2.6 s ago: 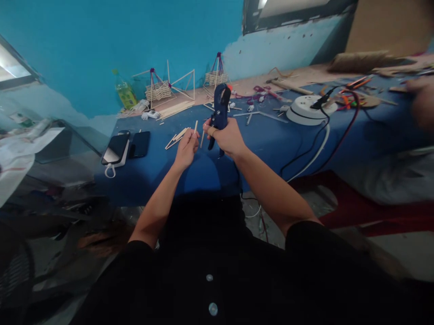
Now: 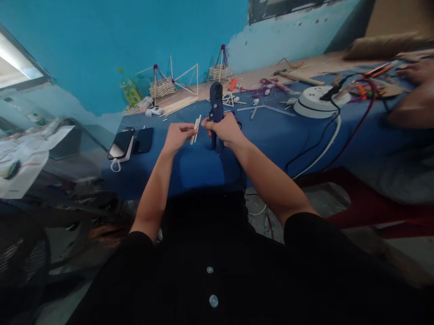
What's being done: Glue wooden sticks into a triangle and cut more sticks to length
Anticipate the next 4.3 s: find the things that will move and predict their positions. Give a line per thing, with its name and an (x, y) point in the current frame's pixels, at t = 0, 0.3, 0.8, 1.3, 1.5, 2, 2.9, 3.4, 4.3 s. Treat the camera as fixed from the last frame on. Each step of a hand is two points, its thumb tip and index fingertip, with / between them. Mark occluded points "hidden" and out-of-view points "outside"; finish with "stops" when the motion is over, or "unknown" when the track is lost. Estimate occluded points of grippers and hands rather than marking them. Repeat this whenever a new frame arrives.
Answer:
dark blue hand cutter: (216, 108) (210, 110) (208, 113) (202, 111) (204, 111) (203, 111) (202, 107) (197, 103) (199, 130)
left hand: (198, 132)/(197, 130) (202, 133)/(201, 132) (200, 136)/(199, 134) (199, 136)/(196, 136) (199, 136)/(197, 135) (199, 137)/(195, 137) (197, 139)/(192, 138) (194, 141)/(189, 142) (196, 140)/(193, 142)
right hand: (200, 125)/(204, 124) (195, 129)/(201, 126) (197, 132)/(200, 128) (192, 131)/(196, 126) (196, 130)/(197, 125) (192, 130)/(196, 126) (194, 128)/(196, 122) (201, 119)/(201, 114) (205, 142)/(209, 130)

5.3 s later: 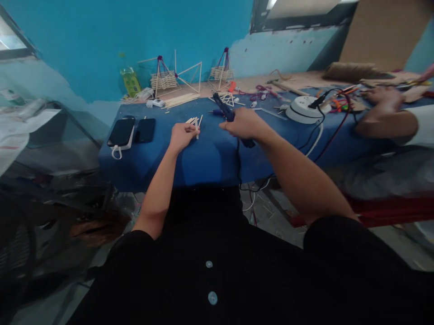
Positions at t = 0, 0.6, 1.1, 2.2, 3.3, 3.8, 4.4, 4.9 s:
dark blue hand cutter: (228, 113) (253, 167) (250, 169) (249, 174) (242, 175) (242, 179) (238, 175) (241, 179)
short wooden stick: hidden (186, 113) (168, 110) (167, 113) (170, 111) hidden hidden hidden
right hand: (221, 126)/(226, 126) (242, 169)/(243, 169) (242, 175)/(242, 175) (242, 179)/(243, 180) (236, 181)/(238, 182) (231, 183)/(231, 182) (233, 183)/(231, 183) (235, 184)/(233, 184)

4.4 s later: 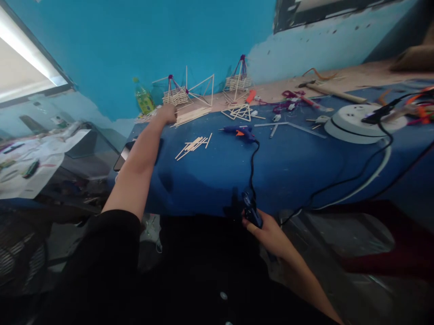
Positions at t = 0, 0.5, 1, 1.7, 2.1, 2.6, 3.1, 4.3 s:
dark blue hand cutter: (251, 209) (254, 214) (253, 213) (238, 221) (238, 219) (264, 125) (245, 109) (234, 108)
short wooden stick: hidden hidden hidden hidden hidden (188, 145) (199, 142) (205, 152)
long wooden stick: hidden hidden hidden hidden hidden (227, 111) (221, 131) (207, 123)
right hand: (243, 220)/(242, 217) (245, 221)/(244, 218) (244, 222)/(243, 219) (228, 233)/(228, 228) (227, 229)/(227, 225) (232, 126)/(236, 125) (215, 116)/(228, 120) (225, 130)/(225, 123)

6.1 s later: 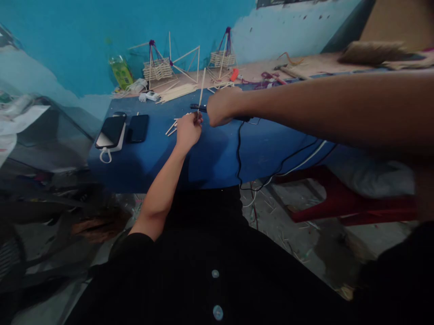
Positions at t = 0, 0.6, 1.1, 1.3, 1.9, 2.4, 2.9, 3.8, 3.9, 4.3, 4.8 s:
dark blue hand cutter: (205, 109) (211, 109) (214, 113) (210, 127) (206, 132) (203, 131) (207, 126) (201, 161) (201, 160) (204, 142) (203, 135)
long wooden stick: (201, 93) (204, 94) (203, 105) (201, 111) (196, 119) (198, 120) (199, 120) (210, 150) (209, 148) (204, 120) (194, 125)
left hand: (195, 124)/(203, 121) (198, 122)/(203, 121) (194, 118)/(194, 117) (186, 130)/(188, 133) (182, 137)/(187, 140) (181, 130)/(188, 133) (168, 115)/(174, 110) (202, 162)/(197, 151) (200, 162)/(193, 150) (194, 135)/(193, 136) (185, 138)/(188, 146)
right hand: (205, 118)/(213, 111) (213, 117)/(218, 115) (207, 126)/(213, 127) (198, 137)/(208, 137) (197, 130)/(207, 134) (203, 142)/(208, 145) (207, 140)/(213, 142) (197, 165)/(201, 160) (198, 167)/(202, 160) (204, 151)/(213, 153) (210, 146)/(217, 150)

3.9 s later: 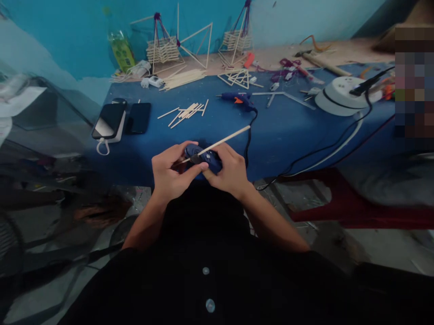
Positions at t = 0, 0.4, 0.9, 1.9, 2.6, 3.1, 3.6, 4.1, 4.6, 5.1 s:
dark blue hand cutter: (206, 158) (210, 136) (209, 128) (300, 118) (277, 104) (244, 88) (213, 88) (214, 91) (214, 93) (212, 91)
short wooden stick: hidden hidden hidden hidden (186, 121) (201, 123) (200, 116) (200, 123) stops
long wooden stick: (216, 144) (212, 112) (200, 117) (208, 100) (215, 101) (217, 119) (204, 118) stops
left hand: (205, 161)/(199, 146) (200, 129)/(199, 130) (189, 131)/(192, 139) (205, 107)/(205, 98) (206, 119)/(203, 124) (206, 117)/(206, 127) (202, 113)/(203, 115) (204, 121)/(203, 117) (200, 125)/(201, 122) (202, 126)/(200, 126)
right hand: (202, 164)/(207, 157) (209, 146)/(219, 149) (216, 141)/(224, 146) (270, 136)/(275, 143) (236, 127)/(239, 127) (209, 118)/(217, 120) (202, 117)/(207, 115) (203, 119)/(206, 115) (199, 122)/(205, 118) (191, 120)/(201, 117)

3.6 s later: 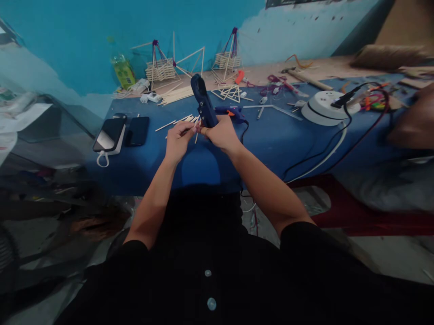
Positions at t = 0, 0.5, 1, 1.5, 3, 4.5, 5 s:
dark blue hand cutter: (205, 105) (206, 107) (206, 109) (204, 108) (213, 124) (218, 122) (217, 124)
long wooden stick: (198, 131) (197, 131) (197, 133) (195, 133) (201, 125) stops
left hand: (196, 126)/(198, 128) (199, 134)/(198, 130) (195, 137)/(196, 134) (196, 138)/(195, 138) (201, 132)/(201, 133) stops
right hand: (196, 130)/(201, 128) (197, 132)/(200, 129) (193, 134)/(199, 131) (186, 133)/(195, 130) (217, 138)/(225, 123) (223, 140)/(230, 130) (221, 142)/(230, 130)

